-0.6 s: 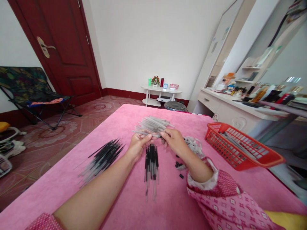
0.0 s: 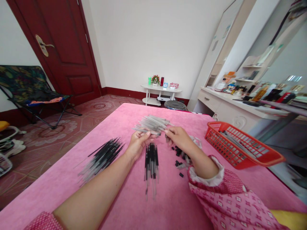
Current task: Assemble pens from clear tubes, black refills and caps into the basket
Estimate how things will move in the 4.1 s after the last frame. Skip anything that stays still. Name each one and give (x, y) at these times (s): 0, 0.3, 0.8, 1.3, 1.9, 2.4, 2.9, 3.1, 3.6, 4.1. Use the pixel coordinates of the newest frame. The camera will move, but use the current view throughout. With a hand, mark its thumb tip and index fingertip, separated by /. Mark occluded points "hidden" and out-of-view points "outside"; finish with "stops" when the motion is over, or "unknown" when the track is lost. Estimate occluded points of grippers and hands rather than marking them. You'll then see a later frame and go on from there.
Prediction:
clear pen tube: (147, 133) (144, 132) (152, 130) (157, 132) (158, 135) stops
clear pen cap: hidden hidden hidden (171, 128) (171, 128) (171, 129) (170, 132) stops
left hand: (151, 133)/(150, 131) (148, 131)/(151, 128) (152, 133)/(156, 130) (158, 137)/(160, 133) (158, 139)/(161, 137) (158, 140)/(161, 137) (158, 140)/(161, 139) (157, 140)/(160, 138) (155, 140)/(159, 139) (155, 138)/(158, 137)
right hand: (165, 132)/(167, 139) (178, 137)/(173, 134) (176, 139)/(170, 134) (171, 132)/(168, 129) (171, 130)/(168, 127) (171, 131)/(168, 129) (169, 134)/(165, 133) (168, 133)/(164, 133) (167, 135)/(163, 134) (168, 135)/(167, 136)

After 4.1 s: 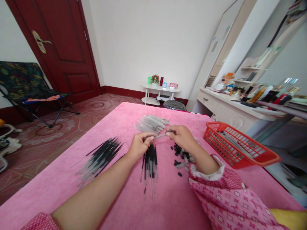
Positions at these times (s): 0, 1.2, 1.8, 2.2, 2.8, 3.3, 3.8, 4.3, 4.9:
clear pen tube: (157, 136) (206, 116) hidden hidden hidden hidden hidden hidden hidden
clear pen tube: hidden hidden hidden (151, 128) (149, 129) (136, 127) stops
black pen refill: hidden hidden hidden hidden (141, 167) (141, 167) (137, 172) (160, 123) (160, 122)
left hand: (154, 137)/(157, 136) (140, 126)/(147, 129) (139, 125)/(147, 129) (136, 124)/(144, 128) (148, 129)/(150, 131) (143, 127)/(145, 129) (142, 126)/(143, 127) (141, 127)/(140, 127) (140, 128)/(139, 127)
right hand: (167, 134)/(166, 135) (210, 124)/(208, 124) (181, 137)/(181, 139) (154, 135)/(155, 132) (155, 137)/(158, 137) (147, 155)/(144, 156) (140, 161)/(140, 166) (162, 125)/(161, 123) (165, 122)/(165, 121)

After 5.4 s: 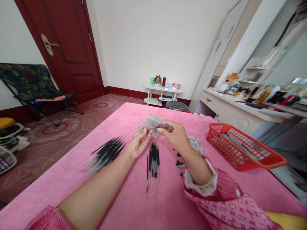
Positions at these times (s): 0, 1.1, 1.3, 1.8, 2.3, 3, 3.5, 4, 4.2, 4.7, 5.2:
black pen end plug: hidden (162, 130) (162, 131) (161, 132) (160, 132) (160, 132) (161, 132) (160, 132) (160, 132) (161, 132) (148, 141)
left hand: (146, 130)/(145, 129) (150, 131)/(150, 129) (150, 131)/(151, 130) (151, 132)/(151, 130) (153, 133)/(151, 131) (152, 133)/(151, 130) (153, 133)/(151, 131) (152, 133)/(151, 130) (152, 133)/(151, 131) (153, 133)/(151, 131) (149, 130)/(153, 127)
right hand: (161, 128)/(160, 127) (163, 130)/(162, 129) (163, 132)/(162, 130) (162, 133)/(161, 131) (163, 132)/(162, 136) (161, 132)/(162, 135) (161, 131)/(163, 138) (161, 132)/(162, 138) (161, 132)/(162, 136) (162, 130)/(164, 138) (183, 138)/(182, 137)

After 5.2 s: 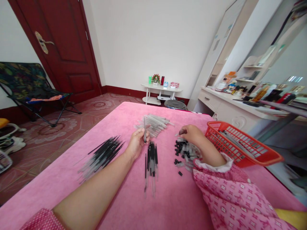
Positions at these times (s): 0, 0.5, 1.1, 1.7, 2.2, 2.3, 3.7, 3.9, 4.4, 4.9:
clear pen tube: (145, 130) (151, 129) (154, 130) (157, 132) (156, 133) (156, 133) (162, 125) (180, 118) (239, 124) (235, 136)
clear pen cap: hidden (179, 136) (175, 124) (170, 122) (168, 126) (168, 127) (171, 115) (186, 104) (240, 115) hidden
left hand: (146, 129)/(150, 126) (149, 130)/(154, 131) (151, 131)/(155, 136) (154, 133)/(155, 140) (155, 136)/(154, 143) (156, 137)/(158, 140) (140, 126)/(153, 128) (142, 126)/(155, 130) (143, 126)/(156, 131) (143, 126)/(156, 132)
right hand: (181, 136)/(180, 135) (181, 141)/(179, 139) (177, 128)/(172, 124) (168, 125)/(168, 123) (165, 127)/(167, 131) (165, 127)/(167, 132) (160, 123)/(159, 124) (180, 114)/(179, 116) (235, 125)/(238, 130) (233, 134)/(227, 132)

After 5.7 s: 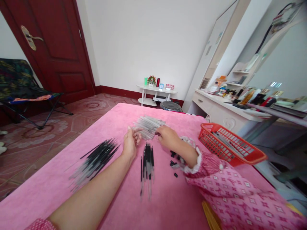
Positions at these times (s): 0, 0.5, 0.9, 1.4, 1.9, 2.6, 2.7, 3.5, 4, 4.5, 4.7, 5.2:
clear pen tube: hidden (151, 134) (148, 137) (149, 128) (134, 128) (131, 125) (130, 125) (136, 130) (137, 130) stops
black pen refill: (141, 176) (141, 176) (141, 176) (141, 176) (141, 180) (137, 168) (140, 157) (159, 128) (158, 128) (148, 130) hidden hidden
left hand: (129, 126)/(142, 130) (132, 126)/(143, 130) (134, 127)/(139, 125) (142, 130)/(145, 133) (138, 128)/(138, 130) (137, 127)/(139, 127) (136, 127)/(139, 126) (138, 130)/(138, 130) (140, 131)/(139, 130) stops
right hand: (160, 137)/(157, 135) (154, 137)/(154, 137) (161, 136)/(160, 136) (160, 132)/(158, 129) (143, 171)/(142, 176) (142, 166)/(136, 169) (141, 157)/(135, 158) (161, 128)/(160, 127) (160, 129)/(160, 128) (162, 131)/(161, 127) (174, 132)/(172, 131) (171, 140)/(173, 139)

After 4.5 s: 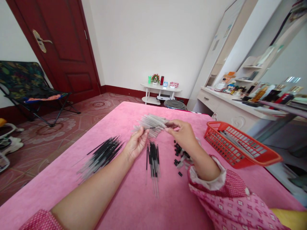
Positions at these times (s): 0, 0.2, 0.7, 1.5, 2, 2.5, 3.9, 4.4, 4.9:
clear pen tube: (141, 129) (142, 129) (143, 130) (144, 131) (145, 132) stops
black pen end plug: hidden hidden (175, 139) (168, 135) (160, 134) stops
left hand: (144, 129)/(143, 128) (143, 129)/(142, 128) (144, 129)/(144, 129) (148, 130)/(148, 130) (151, 132)/(151, 131) stops
right hand: (166, 129)/(165, 125) (179, 130)/(176, 130) (175, 138)/(177, 138) (168, 137)/(168, 137) (161, 136)/(159, 133) (160, 135)/(160, 134) (160, 132)/(162, 140) (160, 132)/(162, 142) (166, 131)/(165, 136)

